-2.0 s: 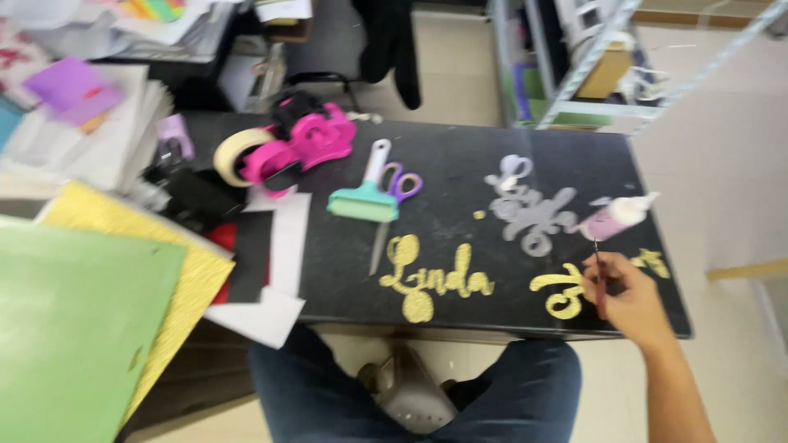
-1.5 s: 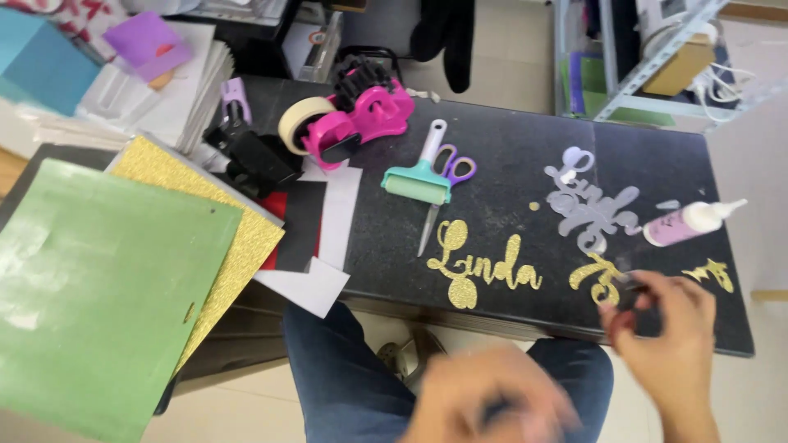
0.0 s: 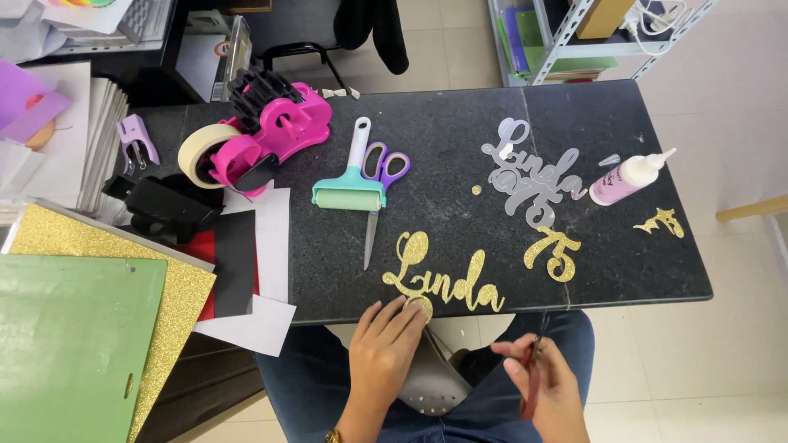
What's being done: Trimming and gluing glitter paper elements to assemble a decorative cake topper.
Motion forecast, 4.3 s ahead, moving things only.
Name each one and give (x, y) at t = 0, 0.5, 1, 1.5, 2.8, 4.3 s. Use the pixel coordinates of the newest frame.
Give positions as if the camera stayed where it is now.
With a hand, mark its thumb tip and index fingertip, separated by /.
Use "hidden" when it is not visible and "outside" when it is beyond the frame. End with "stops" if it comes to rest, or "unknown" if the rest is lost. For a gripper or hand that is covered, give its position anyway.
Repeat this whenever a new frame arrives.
gold glitter Linda cutout: (440, 283) (453, 303) (454, 300) (462, 332) (526, 366) (535, 374)
small red-handled scissors: (533, 372) (517, 342) (514, 337) (511, 341) (584, 398) (575, 423)
left hand: (420, 319)/(426, 314) (449, 356)/(422, 348) (429, 336)/(435, 331) (456, 377)/(453, 361) (510, 401)/(517, 397) (523, 420)/(521, 421)
right hand: (509, 360)/(516, 351) (501, 325)/(521, 329) (497, 318)/(517, 324) (482, 326)/(498, 312) (542, 398)/(566, 349) outside/(547, 430)

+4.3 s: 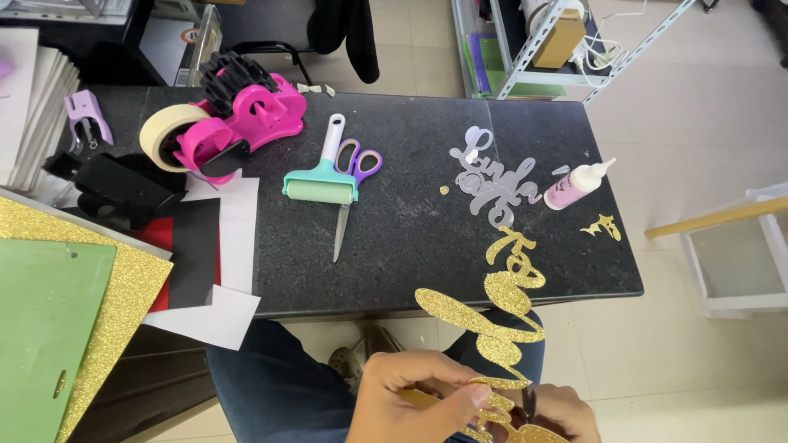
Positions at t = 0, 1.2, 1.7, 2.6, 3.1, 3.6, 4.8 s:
gold glitter Linda cutout: (499, 348) (500, 350) (500, 350) (498, 351) (499, 351) (497, 360) (470, 360)
small red-handled scissors: (529, 406) (528, 408) (530, 409) (528, 411) (528, 411) (524, 416) (509, 412)
left hand: (489, 385)/(487, 387) (493, 385)/(495, 386) (496, 388)/(495, 390) (489, 388)/(488, 396) (488, 388)/(489, 393) (485, 400)/(484, 354) (470, 371)/(471, 365)
right hand: (505, 428)/(505, 416) (498, 437)/(480, 385) (503, 441)/(479, 388) outside/(485, 391) outside/(487, 393) outside/(485, 410) outside/(469, 414)

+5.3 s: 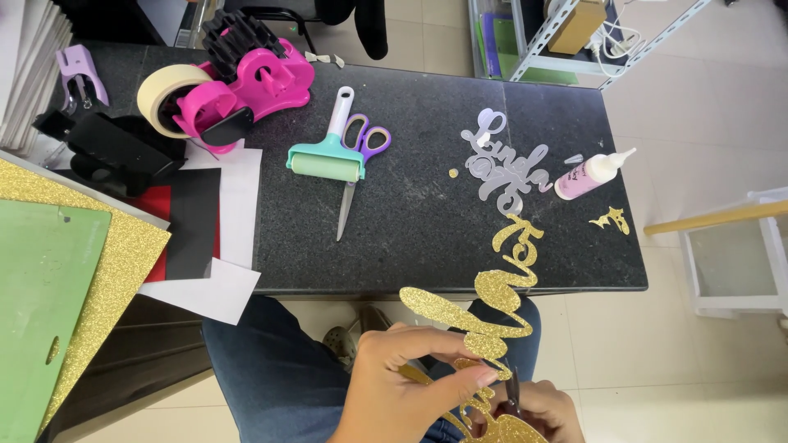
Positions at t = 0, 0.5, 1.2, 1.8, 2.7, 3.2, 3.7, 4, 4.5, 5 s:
gold glitter Linda cutout: (485, 347) (486, 347) (485, 345) (482, 344) (485, 347) (483, 350) (486, 353) (482, 352) (484, 357) (484, 364)
small red-handled scissors: (513, 399) (517, 397) (514, 388) (517, 386) (515, 395) (513, 392) (515, 400) (513, 399) (517, 408) (523, 422)
left hand: (492, 372)/(477, 353) (494, 370)/(484, 369) (491, 363)/(475, 355) (487, 365)/(475, 363) (493, 371)/(478, 368) (494, 373)/(480, 373) (494, 377)/(478, 378) (490, 377)/(474, 374) (492, 379)/(480, 381) (488, 385)/(488, 385)
right hand: (493, 440)/(477, 416) (487, 439)/(490, 426) (480, 425)/(477, 388) (489, 429)/(485, 396) outside/(482, 373) (476, 435)/(477, 372) outside/(486, 387) (502, 435)/(485, 399) outside/(491, 427) outside

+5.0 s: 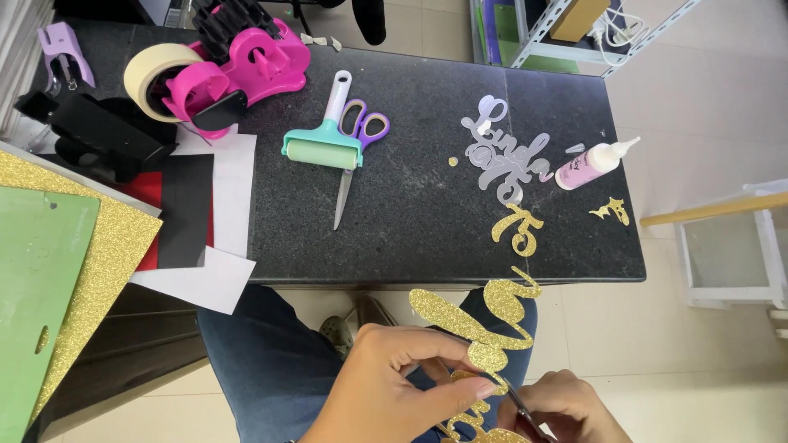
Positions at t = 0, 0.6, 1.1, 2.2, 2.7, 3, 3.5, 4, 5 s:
gold glitter Linda cutout: (486, 357) (486, 365) (484, 365) (392, 230) (373, 242) (373, 242) (373, 242) (396, 277) (434, 360)
small red-handled scissors: (524, 415) (523, 422) (519, 426) (569, 409) (521, 362) (499, 341) (471, 314) (475, 323) (497, 353)
left hand: (492, 378)/(491, 379) (490, 393)/(466, 399) (487, 393)/(470, 397) (386, 215)/(373, 196) (490, 410)/(490, 399) (454, 406)/(450, 401) (337, 308)/(331, 267) (368, 325)/(381, 316) (455, 333)/(461, 308)
right hand: outside/(506, 436) outside outside outside/(507, 408) (462, 429)/(448, 442) unknown

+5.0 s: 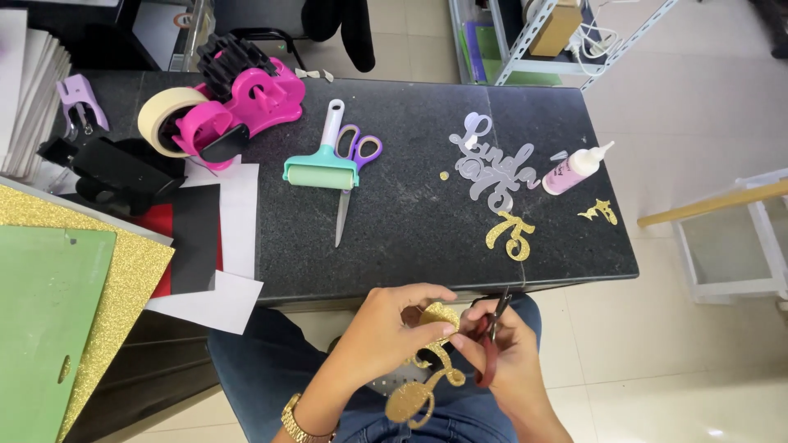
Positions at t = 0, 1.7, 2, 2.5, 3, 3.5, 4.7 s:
gold glitter Linda cutout: (433, 354) (421, 334) (426, 334) (456, 316) (436, 316) (434, 312) (432, 292)
small red-handled scissors: (490, 341) (441, 224) stops
left hand: (451, 327)/(455, 304) (363, 421)/(369, 408) (377, 413)/(373, 410) (418, 378)/(442, 339) (452, 355)/(450, 336) (456, 354)/(454, 337) (459, 364)/(445, 318)
right hand: (453, 340)/(468, 318) (572, 282)/(567, 280) (489, 404)/(482, 399) (472, 394)/(478, 390) (467, 365)/(471, 353) (469, 364)/(471, 353) (456, 390)/(455, 375)

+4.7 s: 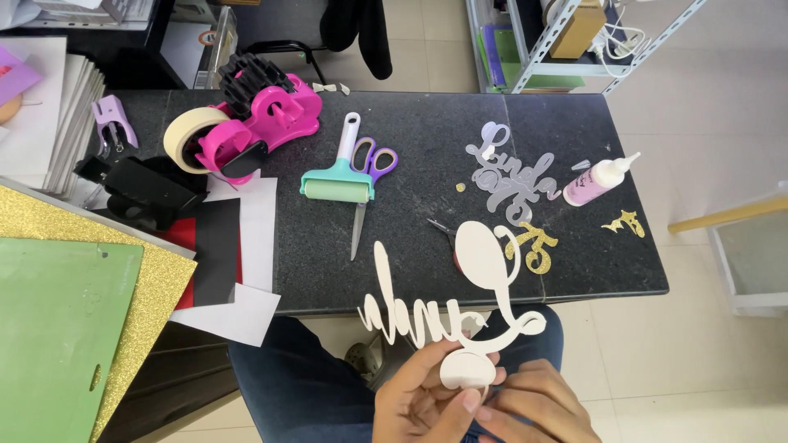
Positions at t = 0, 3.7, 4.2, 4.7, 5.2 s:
glue bottle with pink label: (596, 181) hidden hidden hidden (623, 241)
left hand: (479, 395)/(465, 344) (497, 381)/(503, 339) (497, 383)/(503, 346) (493, 387)/(505, 349) (482, 370)/(500, 339)

